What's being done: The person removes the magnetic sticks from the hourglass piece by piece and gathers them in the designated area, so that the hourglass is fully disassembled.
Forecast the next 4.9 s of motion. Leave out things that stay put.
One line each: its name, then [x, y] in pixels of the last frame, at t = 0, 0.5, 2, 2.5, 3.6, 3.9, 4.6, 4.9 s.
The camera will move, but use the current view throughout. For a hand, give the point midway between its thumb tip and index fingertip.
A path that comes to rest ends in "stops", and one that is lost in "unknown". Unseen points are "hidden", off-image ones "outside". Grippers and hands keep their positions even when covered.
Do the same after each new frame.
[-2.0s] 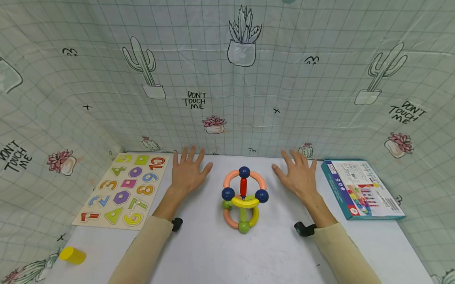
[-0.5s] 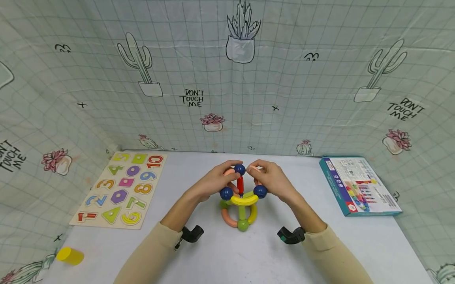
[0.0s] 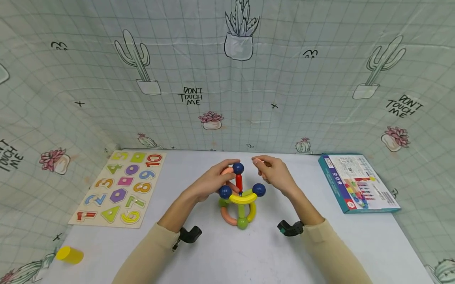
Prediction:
curved pink magnetic stick: [257, 162] [267, 172] hidden hidden hidden hidden hidden hidden
dark blue magnetic ball: [238, 168] [238, 168] [238, 168] [244, 174] stops
left hand: [240, 167] [239, 170] [238, 174] stops
right hand: [254, 161] [267, 169] [249, 166] [242, 177] stops

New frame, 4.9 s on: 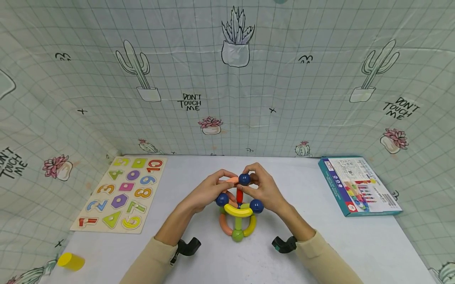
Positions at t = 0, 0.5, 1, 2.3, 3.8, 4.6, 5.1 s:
dark blue magnetic ball: [245, 180] [249, 177] [262, 180] [279, 207] [279, 211] stops
right hand: [243, 181] [245, 178] [252, 176] [275, 208] [253, 190] [237, 193] [240, 188]

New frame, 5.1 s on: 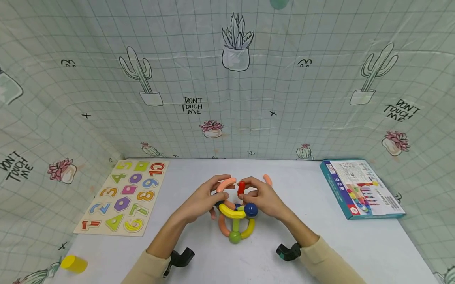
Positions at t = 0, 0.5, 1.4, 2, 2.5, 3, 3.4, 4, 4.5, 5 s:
short red magnetic stick: [241, 189] [252, 187] [301, 225] [303, 232] stops
curved pink magnetic stick: [226, 184] [229, 181] [231, 179] [232, 178] [231, 179] [233, 179] [235, 179] [232, 180] [234, 178] [236, 177]
dark blue magnetic ball: [219, 201] [220, 197] [220, 193] [220, 191] [219, 192] [220, 191] [221, 190] [218, 185] [221, 182] [222, 182]
short straight pink magnetic stick: [230, 204] [229, 201] [228, 198] [227, 197] [227, 197] [227, 197] [229, 197] stops
right hand: [241, 190] [252, 184] [300, 217] [302, 223] [302, 222] [280, 194] [243, 177] [233, 182] stops

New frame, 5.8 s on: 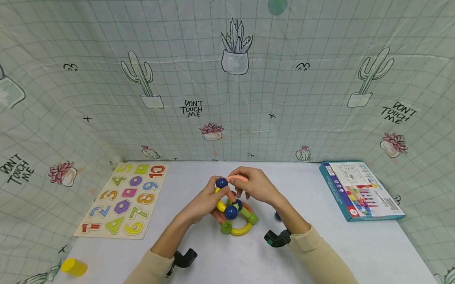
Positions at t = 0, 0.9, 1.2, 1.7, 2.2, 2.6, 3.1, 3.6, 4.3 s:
curved pink magnetic stick: [237, 177] [246, 172] [257, 168] [275, 172] [278, 183] [275, 184] [273, 184] [272, 185] hidden
right hand: [230, 180] [238, 173] [252, 167] [272, 170] [277, 176] [276, 177] [274, 179] [274, 179] [234, 176]

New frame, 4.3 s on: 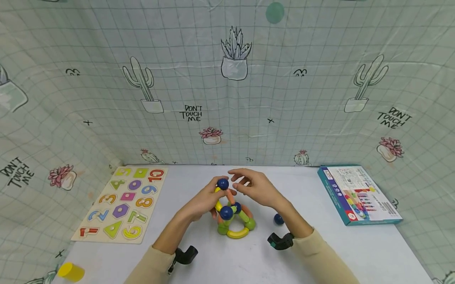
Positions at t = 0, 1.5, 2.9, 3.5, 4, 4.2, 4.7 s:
dark blue magnetic ball: [223, 184] [226, 185] [265, 208] [269, 217] stops
left hand: [230, 183] [234, 198] [231, 195] stops
right hand: [233, 179] [228, 185] [265, 206] [269, 215] [269, 216] [269, 215] [261, 203]

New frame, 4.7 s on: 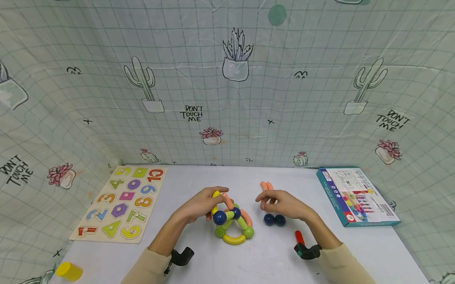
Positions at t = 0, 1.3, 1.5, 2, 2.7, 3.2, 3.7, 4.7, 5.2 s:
short straight pink magnetic stick: [228, 201] [229, 199] [231, 197] [233, 193] [234, 193] [236, 190] [248, 186] [306, 231] [308, 239]
left hand: [231, 194] [227, 190] [223, 187] [223, 187] [225, 182] stops
right hand: [260, 203] [229, 199] [231, 197] [234, 193] [233, 194] [235, 191] [247, 184] [303, 221] [304, 229]

